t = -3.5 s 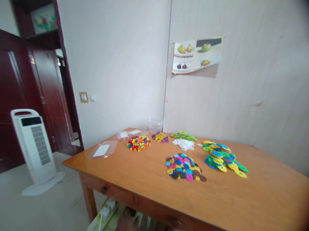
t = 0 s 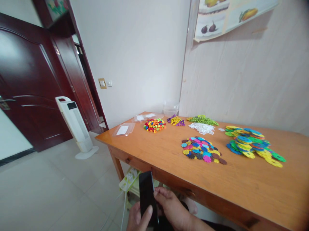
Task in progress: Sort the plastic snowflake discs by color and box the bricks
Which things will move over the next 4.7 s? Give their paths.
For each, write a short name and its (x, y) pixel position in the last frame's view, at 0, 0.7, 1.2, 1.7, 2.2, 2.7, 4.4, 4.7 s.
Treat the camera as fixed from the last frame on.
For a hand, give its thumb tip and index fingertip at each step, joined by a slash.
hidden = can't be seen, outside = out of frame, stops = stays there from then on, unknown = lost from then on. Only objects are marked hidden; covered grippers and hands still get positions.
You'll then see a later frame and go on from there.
smartphone: (148, 198) (144, 203) (145, 203) (144, 201) (144, 200) (145, 200) hidden (144, 189)
left hand: (149, 206)/(145, 201) (132, 200)/(140, 197) (132, 201)/(140, 197) (131, 199)/(140, 196) stops
right hand: (153, 193)/(151, 198) (149, 220)/(146, 202) (150, 194)/(154, 204) (150, 197)/(148, 205) (149, 204)/(145, 203) (150, 215)/(146, 202) (185, 165)/(190, 171) (180, 165)/(185, 170)

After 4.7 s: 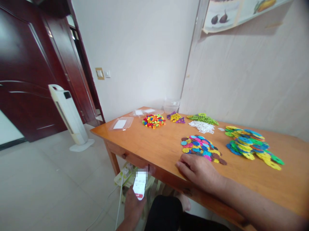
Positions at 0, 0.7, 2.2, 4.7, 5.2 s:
smartphone: (140, 184) hidden (143, 173) (153, 171) hidden
right hand: (180, 163)/(184, 169) (180, 163)/(183, 169) (180, 163)/(182, 168) (185, 160)/(186, 164) (213, 149)/(216, 158)

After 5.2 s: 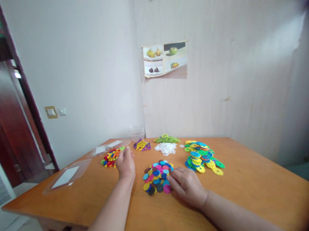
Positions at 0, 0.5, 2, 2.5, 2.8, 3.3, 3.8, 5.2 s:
left hand: (128, 149)/(131, 154) (129, 153)/(130, 161) (136, 154)/(137, 160) (151, 159)/(154, 160) (157, 162)/(158, 161) (161, 165)/(160, 160) (156, 160)/(155, 157) (133, 157)/(128, 166)
right hand: (169, 179)/(176, 187) (168, 174)/(176, 183) (173, 165)/(178, 176) (170, 170)/(169, 169) (164, 189)/(164, 166) (164, 190)/(163, 168) (165, 187)/(165, 168) (168, 175)/(166, 169)

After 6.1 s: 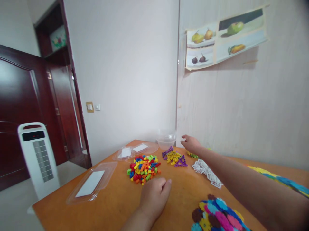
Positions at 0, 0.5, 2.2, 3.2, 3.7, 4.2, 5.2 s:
clear plastic container: (167, 137) (166, 137) hidden (172, 179) stops
left hand: (170, 181)/(161, 194) (170, 183)/(165, 198) (161, 171)/(157, 185) (144, 162)/(149, 169) (149, 163)/(154, 173) (148, 162)/(155, 173) (125, 160)/(135, 165)
right hand: (182, 142)/(182, 138) (174, 137)/(174, 133) unknown

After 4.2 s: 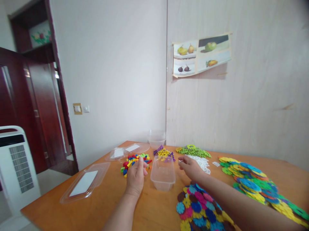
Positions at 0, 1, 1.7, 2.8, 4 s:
left hand: (140, 159)/(147, 168) (120, 159)/(129, 163) (138, 159)/(140, 167) (156, 172)/(153, 182) (157, 173)/(157, 184)
right hand: (180, 164)/(178, 161) (200, 172)/(202, 180) stops

